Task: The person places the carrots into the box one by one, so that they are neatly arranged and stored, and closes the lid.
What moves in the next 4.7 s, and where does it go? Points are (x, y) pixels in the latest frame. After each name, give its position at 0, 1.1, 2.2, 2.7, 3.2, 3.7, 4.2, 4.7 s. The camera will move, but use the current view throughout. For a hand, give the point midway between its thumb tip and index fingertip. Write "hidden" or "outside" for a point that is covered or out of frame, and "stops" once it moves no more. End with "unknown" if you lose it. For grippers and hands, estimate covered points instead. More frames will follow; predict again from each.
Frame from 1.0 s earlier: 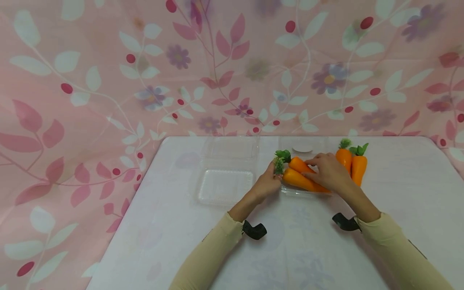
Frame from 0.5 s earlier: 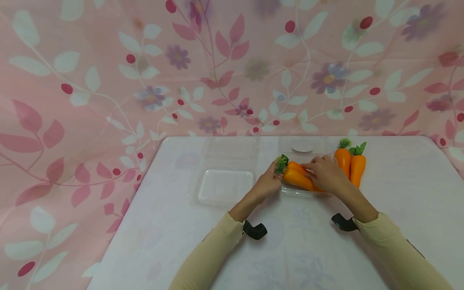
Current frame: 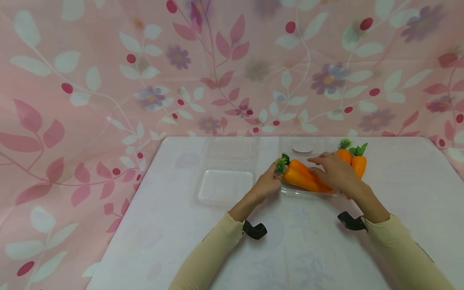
right hand: (309, 167) (329, 145) (331, 150) (332, 148) (334, 147) (338, 147) (340, 155) (341, 165)

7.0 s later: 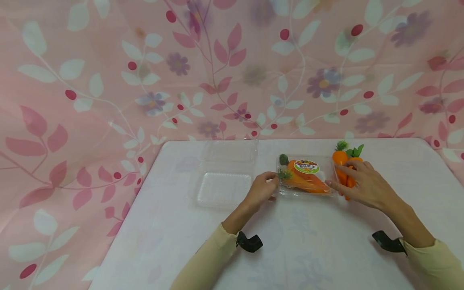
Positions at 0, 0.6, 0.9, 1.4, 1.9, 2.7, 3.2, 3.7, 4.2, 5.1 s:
clear plastic clamshell box with label: (306, 176) (306, 177) (305, 177) (306, 177) (305, 175) (305, 175) (304, 174) (304, 169) (303, 157) (305, 146)
toy carrot with dark green top: (304, 174) (304, 174) (304, 174) (304, 174) (304, 174) (304, 174) (304, 174) (301, 165) (300, 153) (303, 143)
toy carrot with frilly green top: (303, 184) (303, 184) (303, 184) (303, 184) (303, 184) (303, 184) (303, 184) (300, 174) (300, 162) (303, 151)
left hand: (278, 177) (280, 181) (278, 181) (280, 190) (281, 191) (279, 192) (279, 190) (279, 186) (282, 188) (286, 190)
right hand: (334, 178) (335, 178) (336, 178) (337, 181) (337, 190) (337, 194) (335, 192) (334, 186) (336, 164) (338, 155)

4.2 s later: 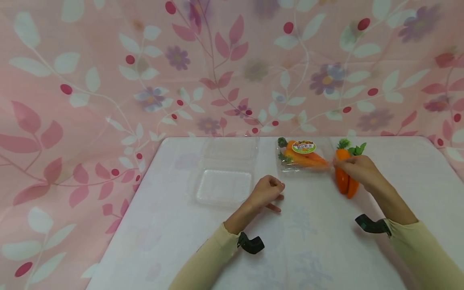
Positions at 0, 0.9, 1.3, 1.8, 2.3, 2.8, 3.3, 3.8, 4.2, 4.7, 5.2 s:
clear plastic clamshell box with label: (304, 155) (307, 144) stops
toy carrot with dark green top: (302, 151) (305, 141) stops
toy carrot with frilly green top: (302, 160) (304, 149) stops
left hand: (283, 187) (287, 189) (285, 187) (279, 182) (266, 172) (241, 166) (218, 162) (201, 160) (190, 160) (189, 165) (189, 169)
right hand: (338, 163) (340, 154) (338, 153) (343, 153) (342, 156) (340, 158) (339, 158) (338, 158) (339, 158) stops

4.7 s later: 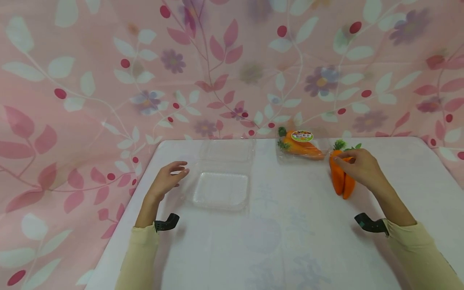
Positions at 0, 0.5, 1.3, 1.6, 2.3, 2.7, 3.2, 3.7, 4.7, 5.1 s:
clear plastic clamshell box: (223, 175) (223, 175) (223, 175) (226, 175) (240, 177) (243, 177) stops
left hand: (186, 168) (185, 172) (187, 177) (190, 178) (205, 183) (209, 185) (211, 187) stops
right hand: (336, 159) (337, 161) (336, 162) (336, 162) (337, 163) (338, 163) (340, 164) (343, 164) (356, 169) (357, 171)

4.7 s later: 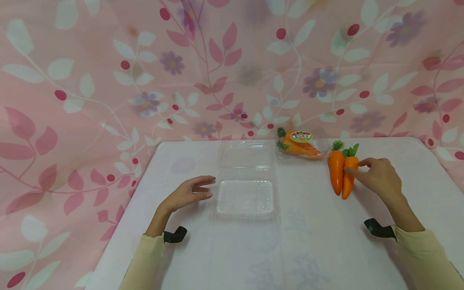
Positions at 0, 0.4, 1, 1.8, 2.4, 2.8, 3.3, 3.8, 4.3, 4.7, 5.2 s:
toy carrot with broad green leaves: (349, 175) (349, 175) (348, 173) (352, 176) (352, 175) (356, 173) (352, 168) (337, 163) (319, 162) (306, 165) (286, 168)
right hand: (355, 169) (356, 172) (354, 174) (358, 178) (359, 177) (361, 173) (356, 169) (342, 164) (320, 161) (306, 163) (285, 168)

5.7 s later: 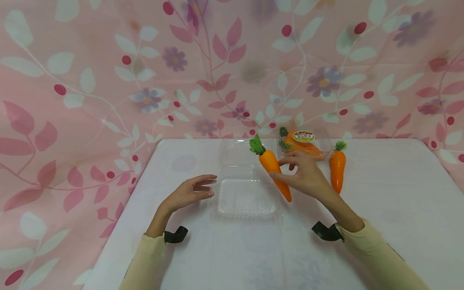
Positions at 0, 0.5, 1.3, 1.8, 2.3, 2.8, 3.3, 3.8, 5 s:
toy carrot with broad green leaves: (274, 171) (260, 175) (247, 188) (245, 196) (242, 202) stops
right hand: (273, 172) (258, 177) (244, 190) (243, 200) (240, 207) (245, 199) (258, 189) (275, 178) (310, 173)

